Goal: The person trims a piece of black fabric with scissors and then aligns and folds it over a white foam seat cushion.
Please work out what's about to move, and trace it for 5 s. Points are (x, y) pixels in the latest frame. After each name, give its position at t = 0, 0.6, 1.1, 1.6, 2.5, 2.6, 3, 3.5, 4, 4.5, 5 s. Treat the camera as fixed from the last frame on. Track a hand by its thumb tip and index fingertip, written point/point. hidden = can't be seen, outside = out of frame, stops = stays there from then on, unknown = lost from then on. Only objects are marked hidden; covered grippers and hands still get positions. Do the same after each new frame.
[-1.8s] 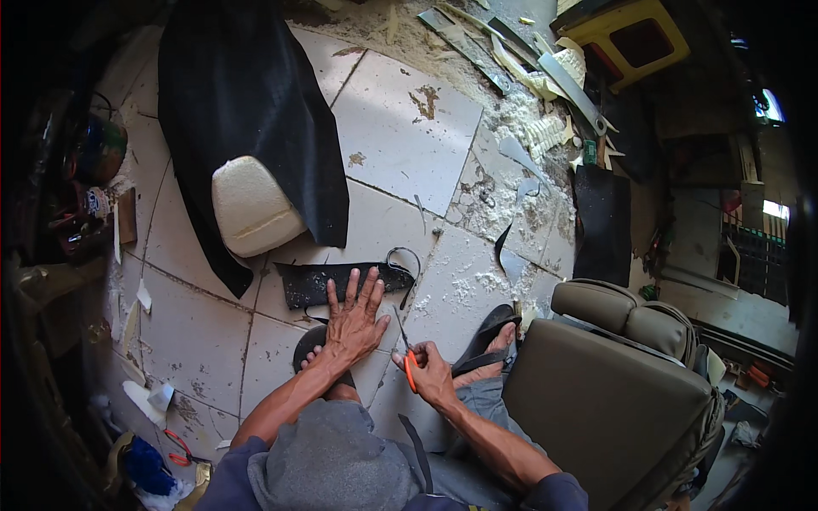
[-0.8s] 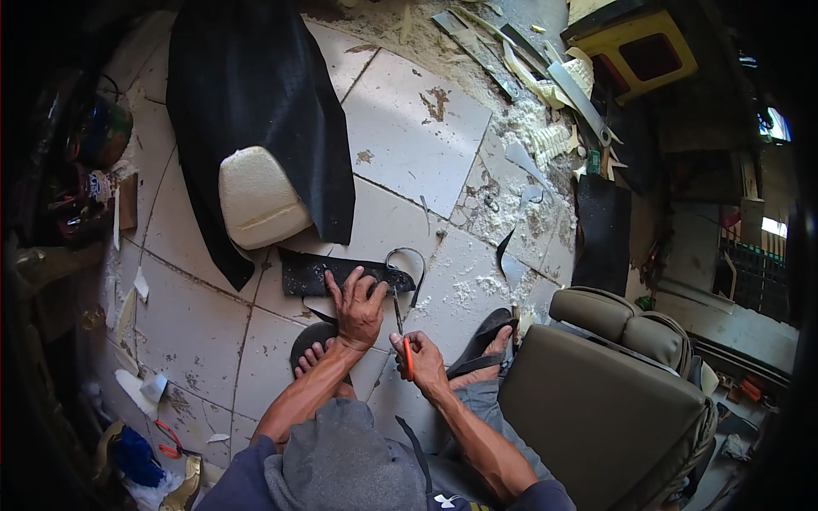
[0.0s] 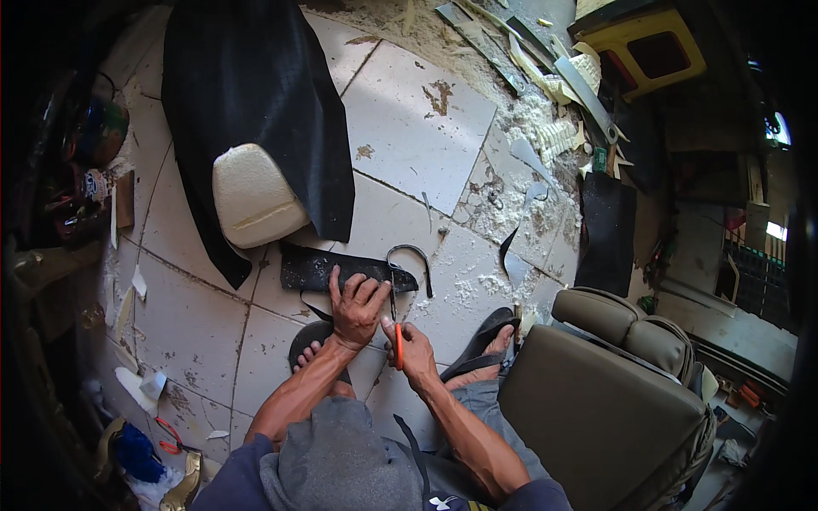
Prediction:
orange-handled scissors: (396, 330) (394, 326) (395, 321) (418, 310) (425, 345) (423, 345) (420, 321) (400, 360) (393, 356) (389, 359) (386, 355)
small textured black fabric piece: (336, 271) (336, 273) (334, 274) (334, 274) (385, 285) (384, 286) (370, 267) (357, 259) (357, 264) (356, 268) (362, 278)
triangular black offcut with curved tail: hidden hidden hidden (424, 277) (421, 258) stops
left hand: (381, 301)/(386, 285) (381, 308)/(387, 290) (377, 306)/(385, 293) (371, 308)/(384, 296) (395, 331)/(389, 313) (394, 329)/(391, 312) (385, 311)/(383, 296) (377, 305)/(374, 288) (374, 312)/(371, 290) (368, 320)/(367, 302) (370, 326)/(367, 310)
right hand: (384, 322)/(389, 338) (385, 315)/(389, 339) (384, 310)/(390, 333) (405, 295)/(403, 312) (406, 336)/(417, 339) (405, 334)/(417, 338) (399, 318)/(407, 318) (389, 358)/(400, 362) (382, 352)/(393, 362) stops

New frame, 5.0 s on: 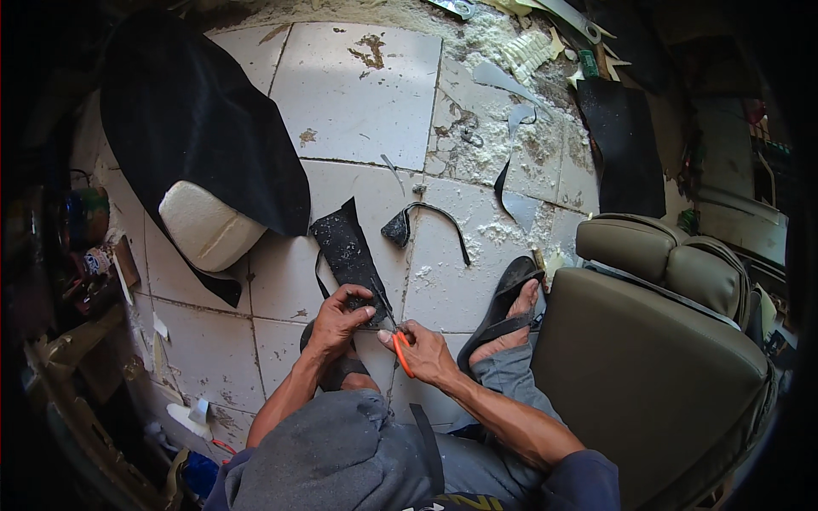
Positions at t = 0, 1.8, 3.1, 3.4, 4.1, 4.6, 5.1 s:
small textured black fabric piece: (353, 262) (359, 267) (366, 274) (367, 277) (366, 282) (368, 282) (369, 275)
left hand: (373, 310)/(368, 293) (369, 291)/(365, 285) (377, 300)/(374, 295) (375, 304)/(374, 300) (366, 280)/(367, 268) (375, 286)/(371, 279) (374, 282)/(371, 274)
right hand: (383, 336)/(403, 342) (385, 331)/(406, 338) (385, 329)/(405, 333) (382, 326)/(403, 326) (386, 327)/(403, 334) (386, 322)/(402, 329) (381, 327)/(405, 318)

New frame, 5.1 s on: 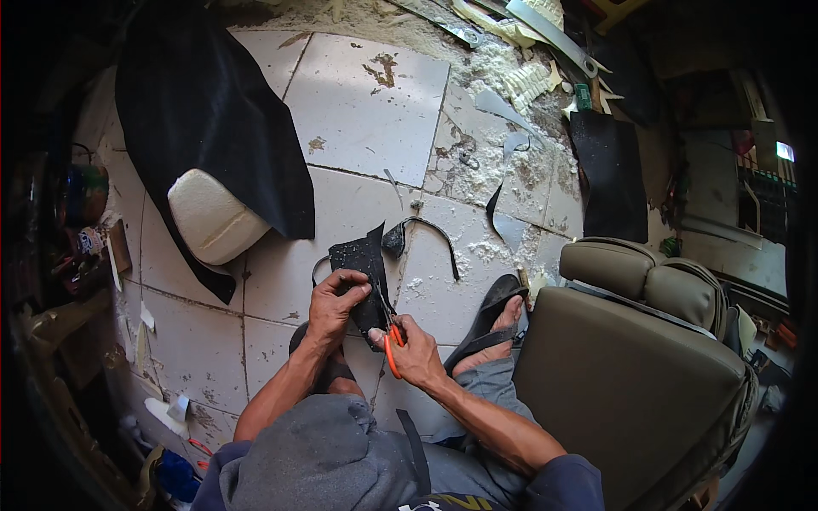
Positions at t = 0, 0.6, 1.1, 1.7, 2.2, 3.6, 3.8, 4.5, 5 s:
orange-handled scissors: (390, 332) (389, 332) (390, 334) (392, 330) (396, 332) (395, 314) (384, 310) (501, 222) (501, 222)
small textured black fabric piece: (363, 282) (354, 277) (353, 276) (358, 278) (365, 288) (360, 305) (358, 303) (302, 303) (245, 333)
triangular black offcut with curved tail: (396, 238) (396, 238) (396, 238) (396, 238) (396, 238) (396, 238) (396, 238) (396, 238) (394, 163)
thin black fabric strip: hidden hidden hidden hidden hidden (392, 266) (384, 266) (305, 296) (305, 296)
left hand: (367, 289)/(365, 282) (359, 283)/(354, 266) (361, 284)/(355, 267) (368, 288)/(365, 273) (376, 297)/(373, 275) (371, 312)/(374, 286) (371, 311)/(372, 284) (299, 309)/(280, 262) (189, 357)/(196, 299)
right hand: (372, 334)/(394, 327) (370, 342)/(395, 324) (374, 338)/(397, 340) (374, 329)/(396, 332) (378, 325)/(395, 328) (383, 306)/(403, 312) (378, 299)/(397, 307) (393, 252)/(424, 212) (405, 176)/(386, 135)

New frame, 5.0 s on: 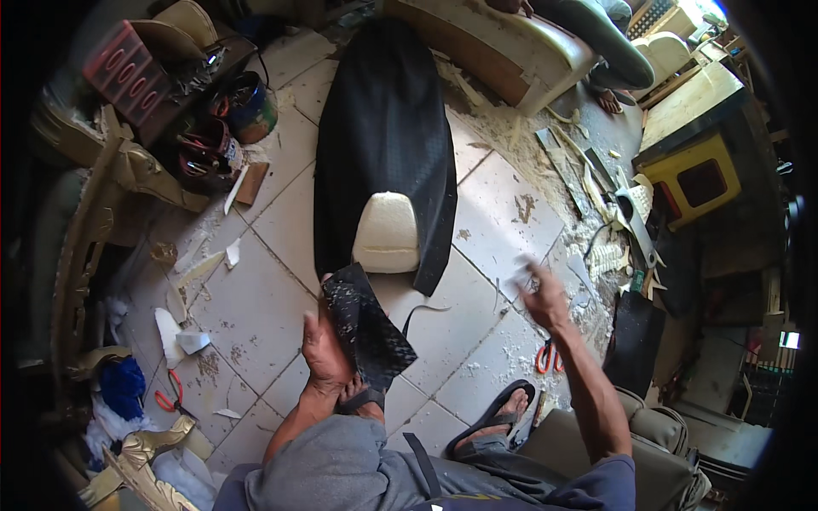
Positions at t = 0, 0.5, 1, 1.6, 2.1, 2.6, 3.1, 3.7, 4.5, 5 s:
small textured black fabric piece: (367, 327) (408, 304) (397, 267) (386, 238) (382, 241) (382, 238) (383, 236) (391, 237) (367, 278) (365, 272)
left hand: (309, 312)/(332, 277) (339, 317)/(343, 273) (372, 285)/(359, 281) (358, 254)/(347, 253) (350, 281)/(342, 276) (350, 268)/(342, 268) (379, 268)/(391, 251) (384, 273)/(379, 236) (354, 262)/(373, 253) (366, 268)/(363, 256)
right hand: (519, 290)/(521, 258) (424, 310)/(415, 295) (422, 258)/(416, 242) (418, 220)/(426, 205) (414, 287)/(427, 269) (411, 277)/(417, 274) (411, 274)/(419, 273) (419, 265)/(428, 256) (378, 283)/(385, 273) (380, 285)/(389, 274)

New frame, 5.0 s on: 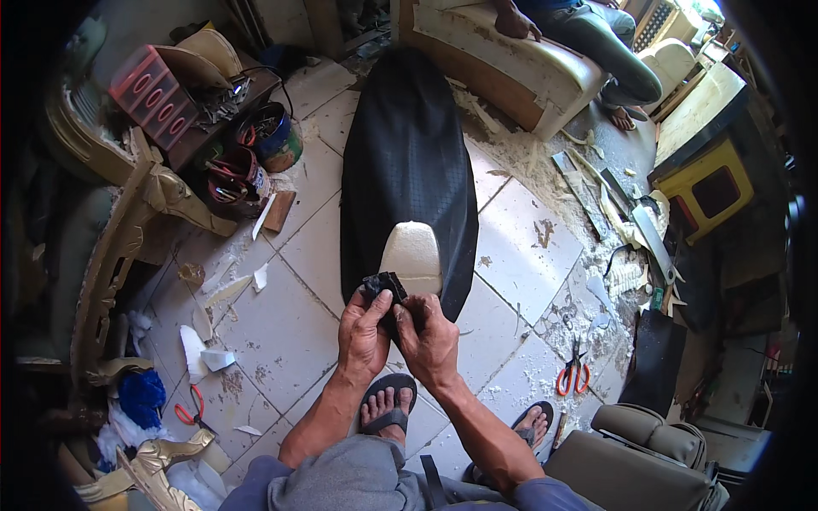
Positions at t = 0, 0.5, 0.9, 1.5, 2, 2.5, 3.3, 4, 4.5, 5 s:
orange-handled scissors: (573, 370) (573, 370) (573, 370) (573, 370) (568, 369) (446, 340) (437, 346) (444, 344) (453, 339) (471, 337)
small textured black fabric piece: (386, 299) (382, 306) (387, 314) (427, 316) (414, 311) (413, 315) (406, 317) (410, 322) (409, 330) (410, 334)
left hand: (386, 295)/(384, 283) (382, 298)/(369, 287) (387, 300)/(387, 291) (419, 298)/(420, 290) (407, 286)/(407, 279) (408, 294)/(410, 286) (403, 303)/(404, 292) (408, 305)/(410, 293) (411, 313)/(415, 304) (413, 315)/(417, 307)
right hand: (400, 311)/(409, 301) (400, 307)/(406, 295) (405, 311)/(406, 301) (475, 319)/(479, 306) (563, 374)/(574, 373) (424, 350)/(448, 330) (410, 356)/(436, 329) (418, 357)/(442, 340) (431, 359)/(453, 332) (449, 359)/(475, 340)

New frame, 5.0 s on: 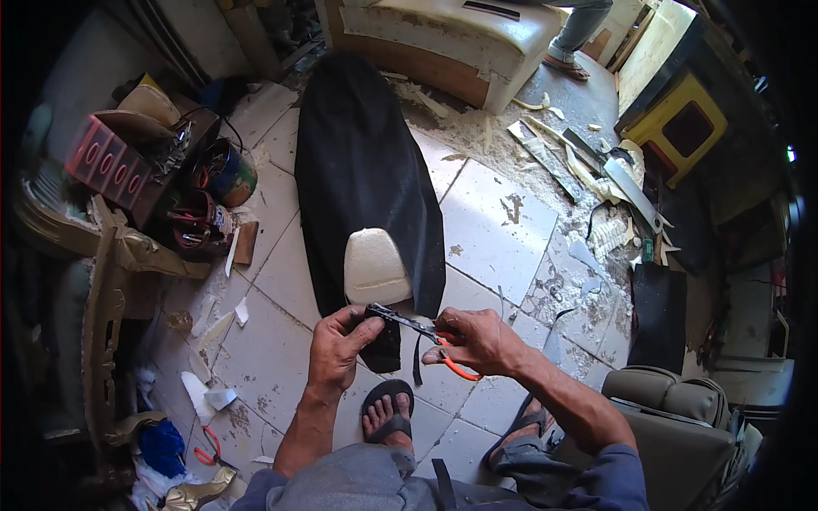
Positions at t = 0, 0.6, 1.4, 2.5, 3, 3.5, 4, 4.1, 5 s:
orange-handled scissors: (437, 339) (435, 340) (439, 341) (437, 345) (469, 331) (558, 324) stops
small textured black fabric piece: (381, 344) (381, 347) (384, 349) (375, 373) (373, 371) (389, 335) (382, 345) (382, 342) (373, 276)
left hand: (379, 324)/(383, 315) (380, 328)/(381, 320) (384, 331)/(386, 325) (390, 352)/(391, 346) (386, 355)/(386, 351) (366, 334)/(369, 323) (364, 332)/(383, 320) (366, 328)/(372, 319) (346, 268)/(340, 270)
right hand: (425, 362)/(451, 337) (423, 363)/(448, 334) (422, 366)/(444, 337) (434, 374)/(441, 336) (468, 345)/(486, 328) (378, 346)/(393, 321) (389, 332)/(389, 316) (397, 323)/(400, 310) (395, 251)/(403, 249)

